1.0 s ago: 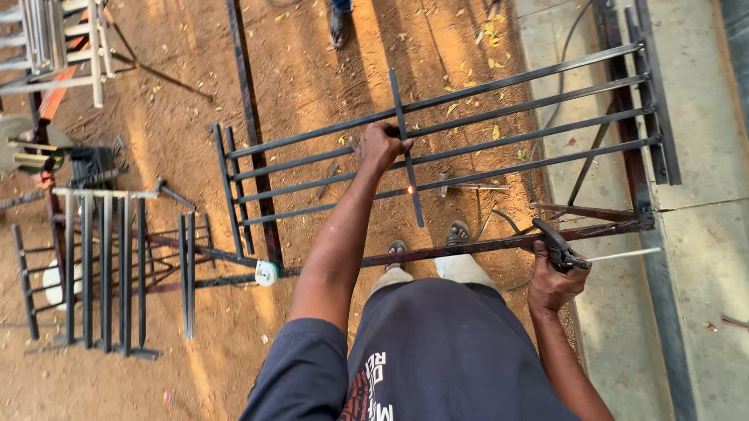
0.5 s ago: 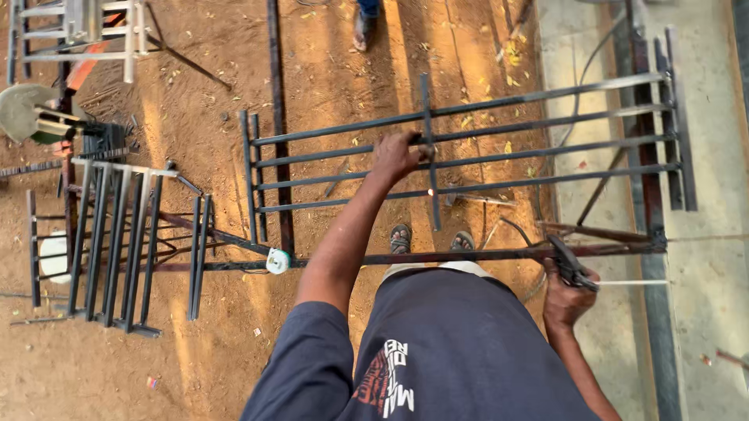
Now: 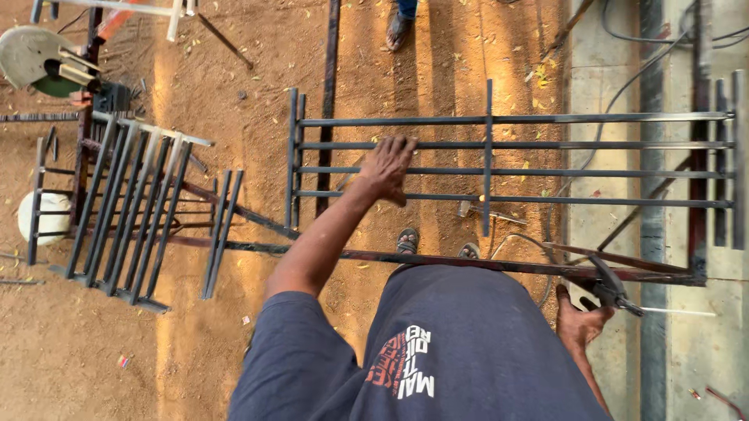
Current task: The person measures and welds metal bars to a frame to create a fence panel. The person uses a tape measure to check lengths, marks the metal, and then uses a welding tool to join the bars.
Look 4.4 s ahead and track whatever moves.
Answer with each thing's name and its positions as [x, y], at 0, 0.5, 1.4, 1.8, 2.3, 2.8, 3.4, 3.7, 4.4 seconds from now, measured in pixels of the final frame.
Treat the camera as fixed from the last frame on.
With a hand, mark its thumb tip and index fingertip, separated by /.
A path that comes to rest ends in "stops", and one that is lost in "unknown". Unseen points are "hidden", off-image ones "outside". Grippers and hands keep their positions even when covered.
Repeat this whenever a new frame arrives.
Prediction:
black welding electrode holder with rod: [610, 287] [591, 281] [591, 281] [591, 281] [591, 281] [591, 281] [591, 281] hidden hidden
left hand: [405, 208]/[414, 137] [399, 199]/[422, 138] [357, 203]/[377, 138] [351, 200]/[368, 142] [354, 200]/[371, 139] [364, 200]/[379, 133] [402, 200]/[388, 155] [405, 192]/[382, 165] [337, 32]/[321, 48]
right hand: [561, 281]/[607, 289] [519, 296]/[557, 295] [484, 298]/[511, 287] [471, 303]/[497, 296] [478, 298]/[486, 292] [486, 262]/[497, 268] [526, 255]/[532, 247] [525, 241]/[529, 235] [525, 219]/[527, 211]

